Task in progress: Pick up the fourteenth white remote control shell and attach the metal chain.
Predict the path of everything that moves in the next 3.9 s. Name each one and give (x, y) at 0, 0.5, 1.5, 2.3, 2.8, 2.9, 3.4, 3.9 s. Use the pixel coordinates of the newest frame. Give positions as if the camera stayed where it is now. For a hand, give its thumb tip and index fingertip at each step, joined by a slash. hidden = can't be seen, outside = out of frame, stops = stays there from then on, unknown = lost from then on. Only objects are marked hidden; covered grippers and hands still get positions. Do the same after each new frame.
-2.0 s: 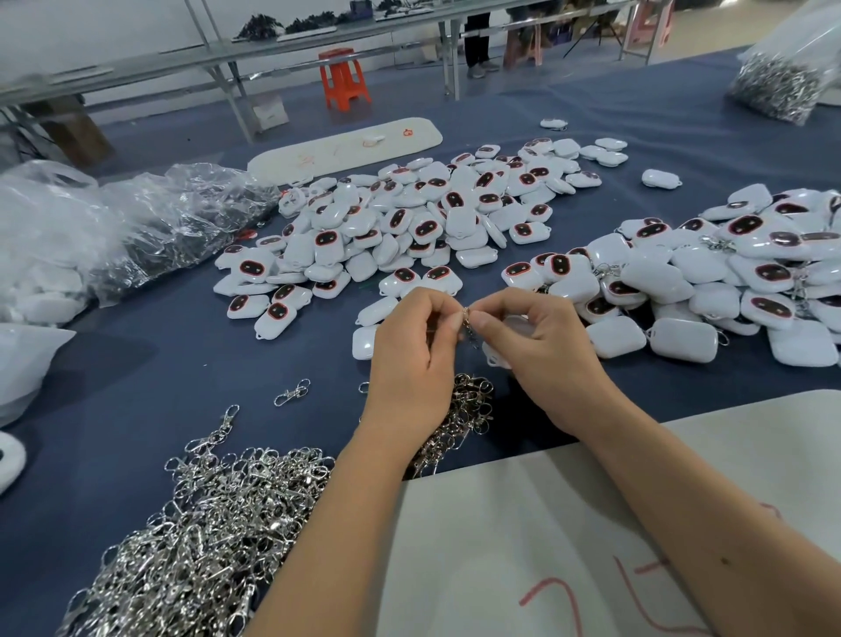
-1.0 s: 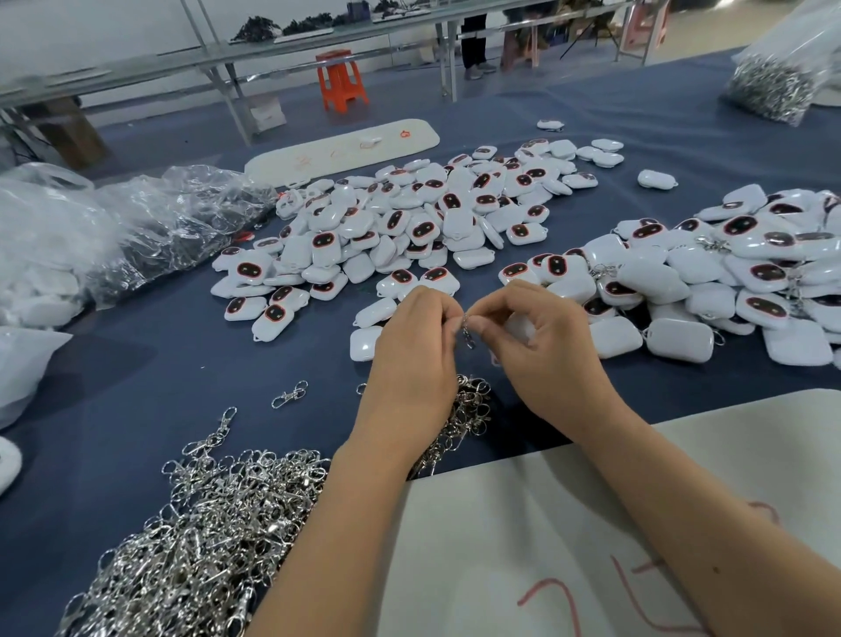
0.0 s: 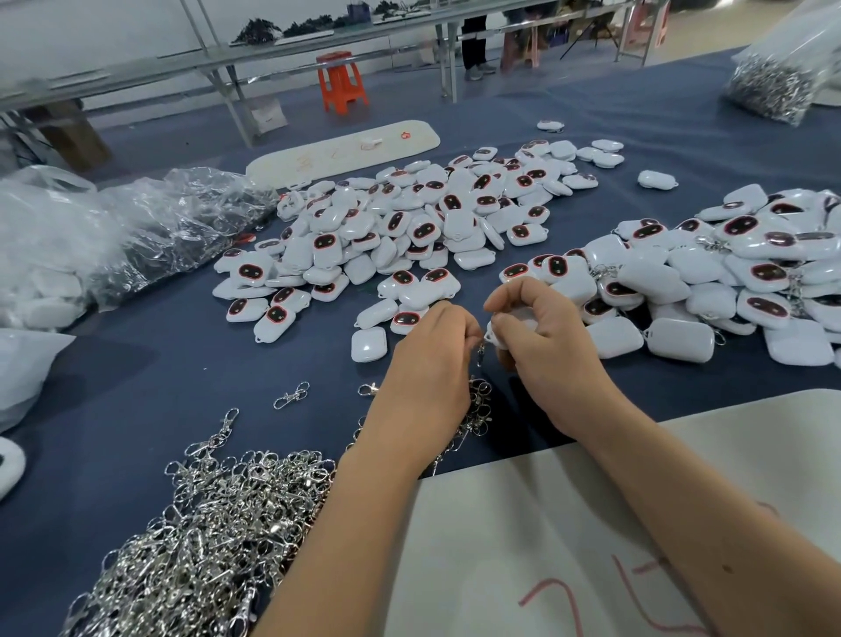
white remote control shell: (510, 327) (506, 331) (501, 332) (509, 302) (484, 306) (484, 304) (498, 311) (499, 314)
metal chain clasp: (480, 351) (484, 356) (480, 347) (485, 326) (455, 305) (453, 303) (469, 313) hidden
left hand: (451, 343)/(469, 347) (453, 356)/(475, 347) (468, 342)/(464, 325) (474, 318)/(481, 321) (443, 311)/(447, 306) (449, 316)/(449, 308) (454, 317)/(466, 311) (476, 324)/(475, 329)
right hand: (497, 319)/(486, 310) (498, 321)/(485, 310) (497, 319)/(501, 311) (499, 297)/(495, 279) (473, 311)/(480, 298) (475, 306)/(479, 304) (498, 283)/(501, 320) (487, 295)/(498, 320)

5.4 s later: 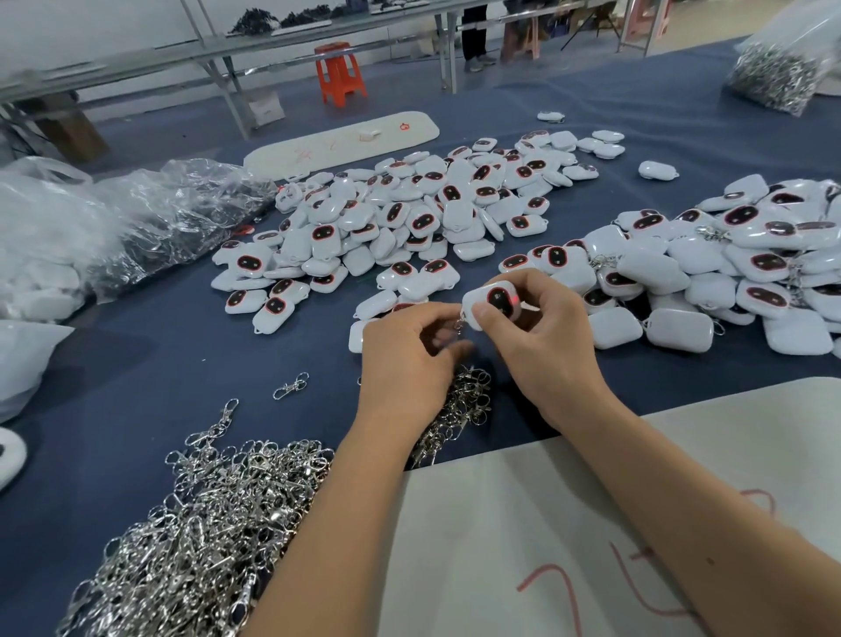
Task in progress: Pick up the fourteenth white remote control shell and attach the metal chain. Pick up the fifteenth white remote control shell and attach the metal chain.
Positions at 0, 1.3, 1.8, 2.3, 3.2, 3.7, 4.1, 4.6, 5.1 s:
white remote control shell: (490, 303) (483, 309) (533, 290) (556, 282) (599, 266) stops
metal chain clasp: (460, 326) (456, 321) (503, 307) hidden hidden hidden hidden hidden hidden
white remote control shell: (357, 336) (357, 336) (357, 336) (373, 325) (507, 300) (493, 321) (502, 313) (508, 311) (503, 319)
metal chain clasp: hidden hidden hidden hidden hidden (442, 313) (445, 302) (447, 316) (461, 331)
left hand: (473, 344)/(477, 310) (453, 329)/(459, 327) (443, 313)/(454, 306) (372, 316)/(375, 315) (439, 323)/(427, 336) (427, 299)/(435, 305) (441, 318)/(431, 324) (432, 312)/(426, 310) (449, 316)/(452, 319)
right hand: (479, 303)/(485, 298) (474, 311)/(463, 297) (519, 282)/(520, 264) (535, 302)/(544, 226) (496, 300)/(489, 268) (440, 336)/(445, 326) (456, 314)/(455, 320) (466, 313)/(465, 316) (464, 319)/(464, 321)

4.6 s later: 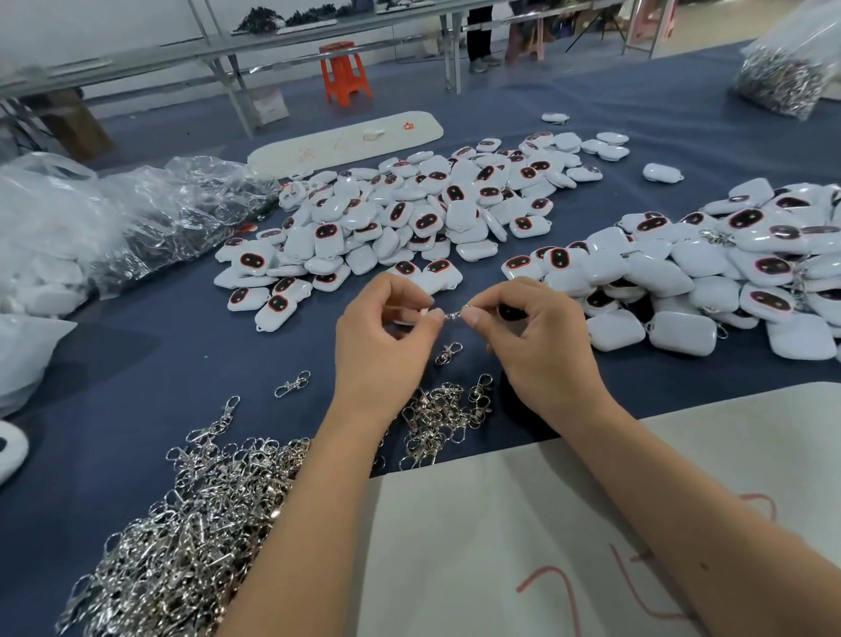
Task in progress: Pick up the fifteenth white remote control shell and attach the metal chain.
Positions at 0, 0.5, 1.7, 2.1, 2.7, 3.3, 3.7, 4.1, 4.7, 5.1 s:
metal chain clasp: (449, 315) (463, 331) (466, 322) (463, 321) (465, 325) (462, 328) (464, 332) (465, 332) (471, 318) (473, 313)
left hand: (434, 311)/(428, 310) (452, 316)/(454, 319) (452, 318)/(460, 320) (450, 319)/(461, 323) (446, 314)/(459, 322) (441, 321)/(458, 332) (444, 324)/(458, 329) (445, 323)/(463, 329) (450, 299)/(464, 314) (455, 296)/(467, 305)
right hand: (469, 313)/(467, 316) (467, 319)/(466, 321) (475, 312)/(466, 311) (473, 317)/(460, 318) (475, 315)/(465, 319) (474, 323)/(461, 323) (469, 323)/(459, 324) (470, 321)/(460, 324) (481, 304)/(473, 308) (479, 299)/(472, 301)

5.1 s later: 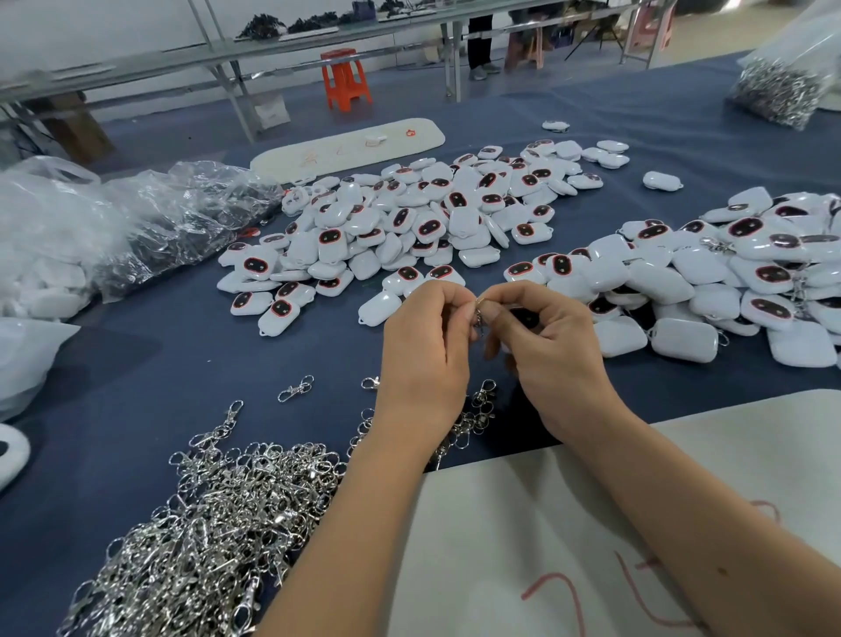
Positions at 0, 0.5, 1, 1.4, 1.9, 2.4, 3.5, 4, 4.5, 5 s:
white remote control shell: (523, 317) (510, 301) (517, 313) (518, 315) (520, 308) (507, 309) (485, 302) (472, 316) (481, 300) (481, 307)
metal chain clasp: (477, 319) (485, 346) (489, 348) (485, 351) (485, 333) hidden (465, 334) (458, 318) (451, 303) (450, 297)
left hand: (459, 302)/(471, 311) (458, 333)/(470, 343) (464, 331)/(479, 346) (463, 330)/(476, 343) (472, 313)/(484, 316) (480, 320)/(482, 313) (456, 321)/(465, 317) (430, 332)/(444, 330) (447, 312)/(445, 303) (439, 310)/(450, 309)
right hand: (483, 305)/(476, 307) (496, 296)/(499, 278) (498, 293)/(505, 303) (499, 299)/(501, 314) (502, 279)/(507, 301) (516, 271)/(500, 295) (501, 289)/(479, 287) (465, 322)/(460, 309) (484, 306)/(466, 290) (480, 308)/(465, 297)

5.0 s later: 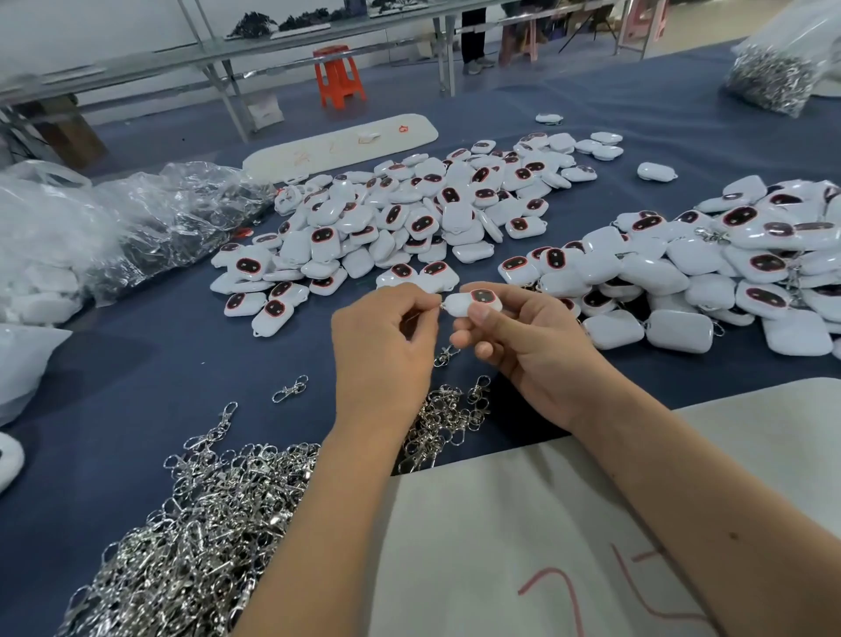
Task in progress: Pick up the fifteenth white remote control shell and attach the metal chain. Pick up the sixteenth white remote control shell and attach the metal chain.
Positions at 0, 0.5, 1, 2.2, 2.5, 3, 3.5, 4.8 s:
white remote control shell: (473, 302) (475, 287) (473, 302) (557, 265) stops
white remote control shell: (371, 304) (371, 304) (371, 304) (440, 309) (477, 307) (517, 319) (516, 324) (508, 323)
metal chain clasp: (445, 355) (445, 355) (445, 355) (445, 355) (445, 355) (456, 327) (454, 331) (457, 318)
left hand: (432, 307)/(443, 306) (441, 302)/(437, 288) (428, 324)/(443, 321) (429, 300)/(418, 302) (419, 309)/(422, 324) (439, 324)/(437, 326) (445, 322)/(431, 316) (452, 318)/(435, 312)
right hand: (473, 304)/(458, 293) (485, 296)/(463, 275) (475, 301)/(457, 291) (450, 318)/(444, 284) (470, 309)/(486, 296) (468, 299)/(474, 313) (476, 309)/(468, 298) (468, 310)/(462, 312)

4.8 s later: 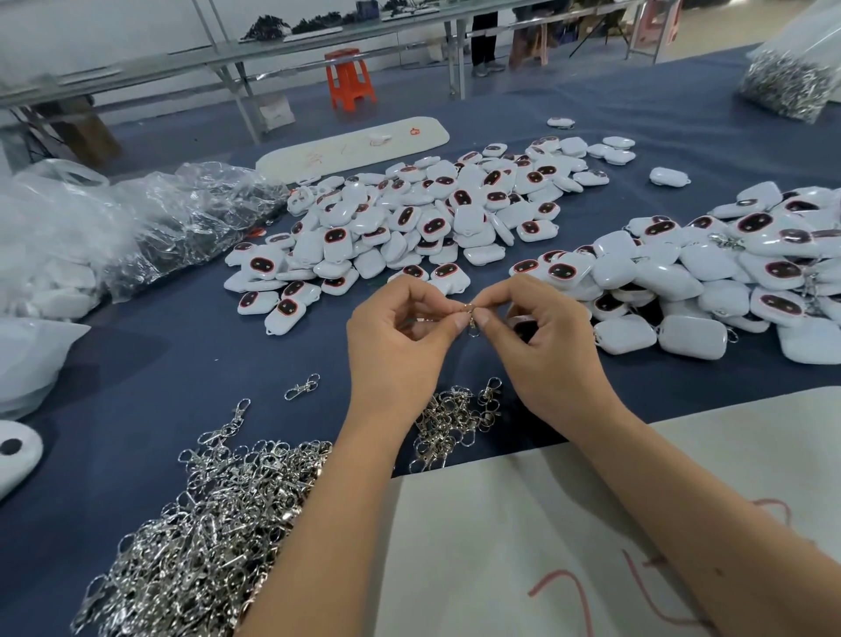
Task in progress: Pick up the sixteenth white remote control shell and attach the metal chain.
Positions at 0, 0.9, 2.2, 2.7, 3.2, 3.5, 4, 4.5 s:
white remote control shell: (522, 326) (520, 331) (517, 331) (524, 331) (532, 327) (513, 347) (509, 327) (526, 318)
metal chain clasp: (470, 319) (467, 307) (469, 334) (473, 329) (477, 324) (466, 322) (490, 343) (500, 349)
left hand: (464, 320)/(448, 313) (462, 307)/(465, 307) (460, 326)/(468, 334) (455, 313)/(461, 323) (460, 310)/(470, 318) (449, 314)/(457, 323) (470, 329)/(482, 342) (483, 345)/(488, 350)
right hand: (480, 312)/(474, 314) (480, 313)/(469, 299) (478, 322)/(464, 327) (487, 315)/(477, 321) (487, 311)/(477, 319) (499, 294)/(490, 299) (500, 290)/(489, 306) (507, 288)/(511, 318)

